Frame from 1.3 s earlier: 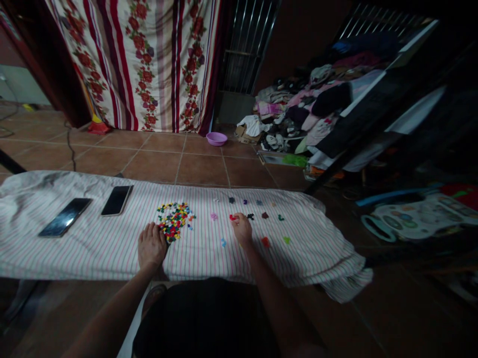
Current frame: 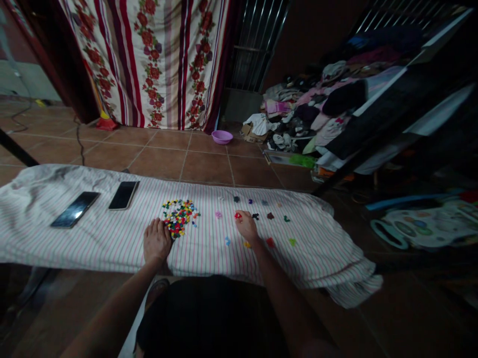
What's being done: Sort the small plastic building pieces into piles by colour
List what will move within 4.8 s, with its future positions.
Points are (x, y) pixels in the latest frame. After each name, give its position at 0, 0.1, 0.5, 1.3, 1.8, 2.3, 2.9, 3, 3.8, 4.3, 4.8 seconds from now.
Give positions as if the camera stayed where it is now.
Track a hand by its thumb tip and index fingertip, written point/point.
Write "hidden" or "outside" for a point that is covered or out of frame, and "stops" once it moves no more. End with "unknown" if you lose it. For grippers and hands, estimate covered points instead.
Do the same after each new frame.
small red building piece: hidden hidden hidden hidden (186, 229) (192, 221) (198, 219) (203, 218) (242, 216) stops
right hand: (240, 220)/(235, 212) (241, 220)/(235, 212) (234, 217)/(228, 212) (186, 226)/(181, 222) (186, 226)/(183, 225) (192, 223)/(191, 221) (200, 223)/(198, 220) (205, 222)/(202, 220) (245, 218)/(240, 213) stops

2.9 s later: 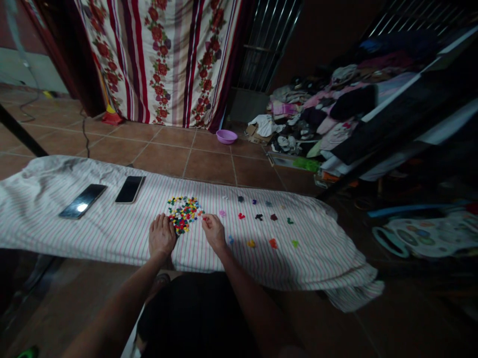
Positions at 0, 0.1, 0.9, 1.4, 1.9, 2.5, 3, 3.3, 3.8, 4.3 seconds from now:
small red building piece: (203, 217) (208, 216) (246, 216) (244, 215) (243, 215) (243, 214) (242, 215) hidden hidden hidden
right hand: (205, 221)/(202, 218) (209, 220)/(206, 217) (249, 218)/(244, 213) (246, 217)/(241, 213) (246, 220)/(240, 212) (246, 220)/(240, 212) (245, 217)/(239, 210) (216, 216)/(211, 214) (190, 220)/(188, 218) (188, 217)/(188, 215)

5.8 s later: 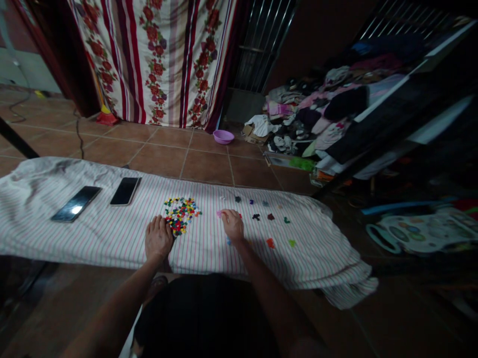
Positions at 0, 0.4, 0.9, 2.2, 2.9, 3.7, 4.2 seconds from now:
small red building piece: (223, 213) (241, 212) (240, 214) hidden hidden hidden hidden
right hand: (224, 214)/(220, 214) (242, 214)/(237, 210) (241, 216)/(236, 213) (236, 212)/(231, 211) (180, 217)/(178, 215) (183, 216)/(178, 214) (186, 217)/(184, 217)

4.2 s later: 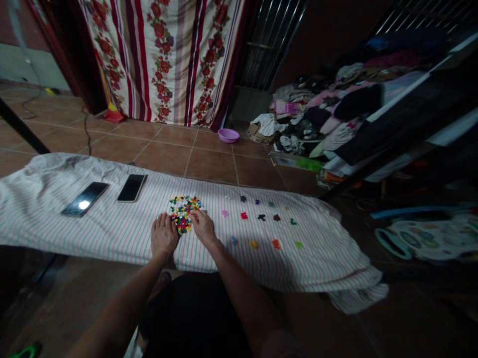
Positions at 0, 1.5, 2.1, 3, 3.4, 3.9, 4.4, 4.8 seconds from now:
small red building piece: (190, 214) (245, 215) (244, 215) (244, 213) hidden hidden hidden hidden
right hand: (192, 215)/(189, 215) (246, 219)/(243, 211) (243, 218)/(241, 213) (244, 213)/(240, 211) (208, 224)/(203, 222) (188, 228)/(184, 225) stops

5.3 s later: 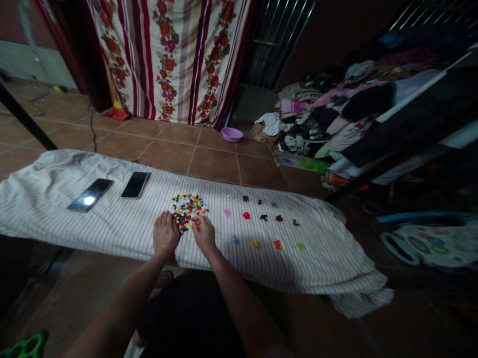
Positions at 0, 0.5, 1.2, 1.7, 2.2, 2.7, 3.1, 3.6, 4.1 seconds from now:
small red building piece: (196, 222) (208, 219) (251, 219) (248, 219) (249, 218) hidden hidden hidden hidden
right hand: (194, 223)/(191, 221) (208, 221)/(205, 217) (249, 221)/(247, 218) (250, 222)/(247, 220) (251, 223)/(248, 220) (225, 222)/(219, 219) (191, 230)/(185, 229) (188, 227)/(183, 223) (187, 225)/(182, 222)

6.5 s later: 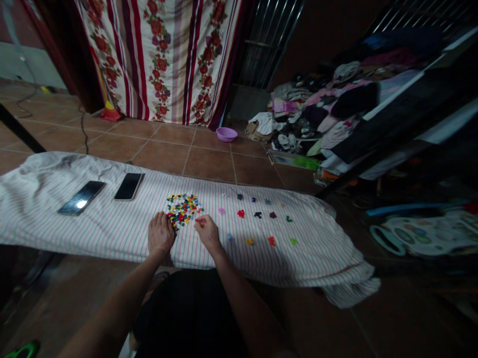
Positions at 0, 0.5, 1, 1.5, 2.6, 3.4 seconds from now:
small red building piece: (199, 222) (223, 219) (249, 218) (245, 216) hidden hidden
left hand: (169, 222)/(168, 215) (169, 222)/(168, 215) (170, 222)/(169, 215) (170, 222)/(168, 215) (169, 222)/(169, 215) (177, 230)/(167, 217)
right hand: (197, 224)/(197, 221) (222, 221)/(220, 216) (247, 220)/(245, 217) (246, 220)/(243, 215) (197, 230)/(192, 222) (183, 229)/(181, 221)

